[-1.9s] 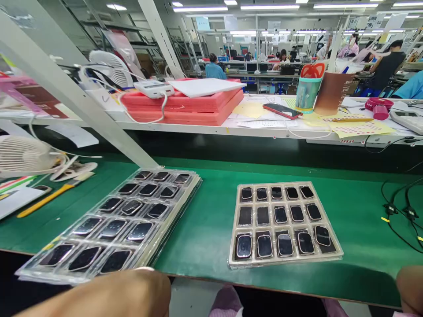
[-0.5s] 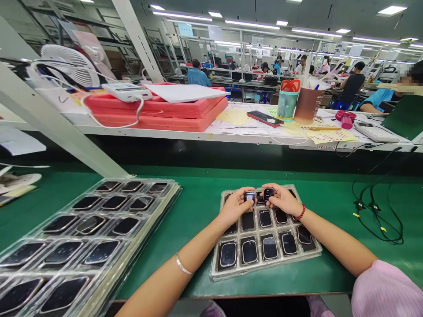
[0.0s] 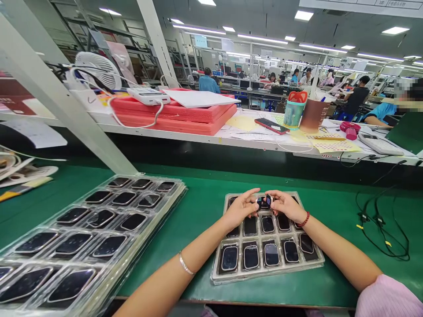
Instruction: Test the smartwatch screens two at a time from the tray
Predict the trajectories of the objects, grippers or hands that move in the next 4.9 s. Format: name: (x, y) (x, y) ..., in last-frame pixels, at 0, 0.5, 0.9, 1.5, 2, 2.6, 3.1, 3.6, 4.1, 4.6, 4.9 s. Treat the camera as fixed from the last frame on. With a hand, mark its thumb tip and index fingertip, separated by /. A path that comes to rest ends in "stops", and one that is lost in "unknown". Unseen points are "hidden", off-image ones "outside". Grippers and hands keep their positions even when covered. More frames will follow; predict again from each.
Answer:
square smartwatch body: (259, 203) (260, 204) (263, 204) (263, 204) (257, 201) (247, 203) (243, 211) (239, 219) (234, 228) stops
square smartwatch body: (267, 202) (268, 201) (268, 203) (267, 203) (272, 201) (271, 203) (264, 210) (257, 217) (250, 225) stops
square smartwatch body: (268, 224) (268, 224) (268, 224) (268, 224) (268, 224) (268, 224) (268, 224) (268, 224) (251, 201) (256, 202) (258, 203)
square smartwatch body: (283, 221) (283, 221) (283, 221) (283, 221) (283, 221) (283, 221) (283, 222) (284, 223) (272, 203) stops
left hand: (261, 204)/(259, 189) (263, 207)/(261, 192) (265, 211)/(262, 195) (264, 208)/(261, 196) (260, 209)/(260, 195) (250, 204)/(251, 202) (240, 217)/(242, 215) (264, 226)/(264, 222) (255, 205)/(256, 198) (257, 201)/(259, 190) (258, 201)/(260, 193)
right hand: (269, 205)/(265, 195) (267, 207)/(265, 196) (267, 209)/(263, 198) (267, 208)/(262, 197) (272, 207)/(265, 194) (269, 205)/(267, 202) (256, 219)/(258, 218) (284, 227)/(283, 218) (267, 205)/(270, 200) (273, 205)/(267, 198) (272, 205)/(266, 198)

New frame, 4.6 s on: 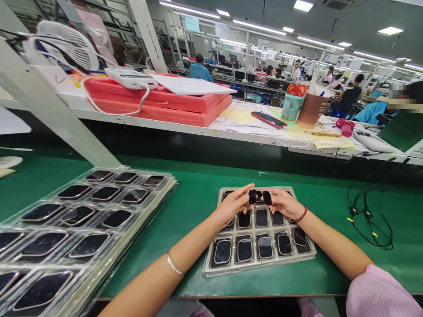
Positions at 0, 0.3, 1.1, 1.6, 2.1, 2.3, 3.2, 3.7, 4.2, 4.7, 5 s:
left hand: (253, 195)/(254, 185) (254, 196)/(255, 188) (253, 201)/(256, 196) (256, 203)/(255, 198) (257, 203)/(256, 198) (256, 203)/(255, 199) (252, 204)/(255, 196) (254, 208)/(254, 190) (256, 203)/(257, 193) (254, 208)/(257, 195) (255, 204)/(257, 199)
right hand: (269, 200)/(263, 193) (268, 200)/(262, 193) (267, 201)/(263, 198) (263, 204)/(261, 199) (263, 204)/(261, 198) (263, 205)/(261, 199) (265, 206)/(261, 200) (266, 211)/(258, 199) (263, 205)/(260, 197) (266, 209)/(259, 197) (265, 207)/(259, 201)

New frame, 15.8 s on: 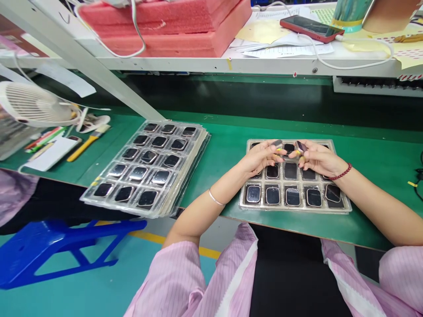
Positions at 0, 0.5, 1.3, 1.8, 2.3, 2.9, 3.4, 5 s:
square smartwatch body: (278, 146) (281, 152) (281, 157) (281, 156) (281, 156) (281, 156) (295, 224) (278, 155)
square smartwatch body: (301, 148) (299, 155) (297, 158) (297, 158) (295, 159) (296, 159) (299, 151) (303, 154)
left hand: (278, 146)/(281, 144) (282, 161)/(287, 145) (281, 162)/(288, 150) (277, 161)/(287, 149) (283, 159)/(285, 148) (281, 165)/(287, 149) (261, 246)/(320, 214) (280, 162)/(282, 149)
right hand: (302, 152)/(294, 146) (294, 163)/(293, 152) (291, 165)/(290, 155) (293, 163)/(287, 157) (293, 162)/(286, 156) (293, 167)/(288, 156) (303, 145)/(291, 142) (302, 157)/(294, 148)

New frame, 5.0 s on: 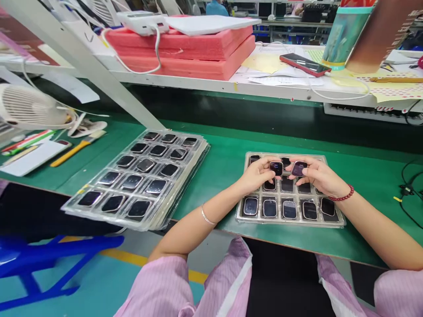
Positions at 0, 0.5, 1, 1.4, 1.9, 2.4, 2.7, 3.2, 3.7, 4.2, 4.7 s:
square smartwatch body: (276, 168) (246, 201) (272, 169) (274, 164) (273, 166) (278, 163) (279, 168) (279, 169) (279, 169) (274, 169) (288, 181)
square smartwatch body: (299, 168) (389, 203) (317, 172) (294, 163) (292, 167) (290, 165) (289, 170) (289, 171) (288, 171) (290, 173) (307, 183)
left hand: (277, 175)/(280, 163) (258, 194)/(269, 162) (258, 185)/(269, 155) (278, 171)/(279, 162) (276, 174)/(278, 162) (279, 167)/(280, 152) (282, 173)/(281, 156) (282, 173)/(280, 158) (282, 172)/(280, 159) (278, 175)/(280, 160) (292, 178)/(290, 178)
right hand: (298, 171)/(291, 162) (346, 196)/(318, 164) unknown

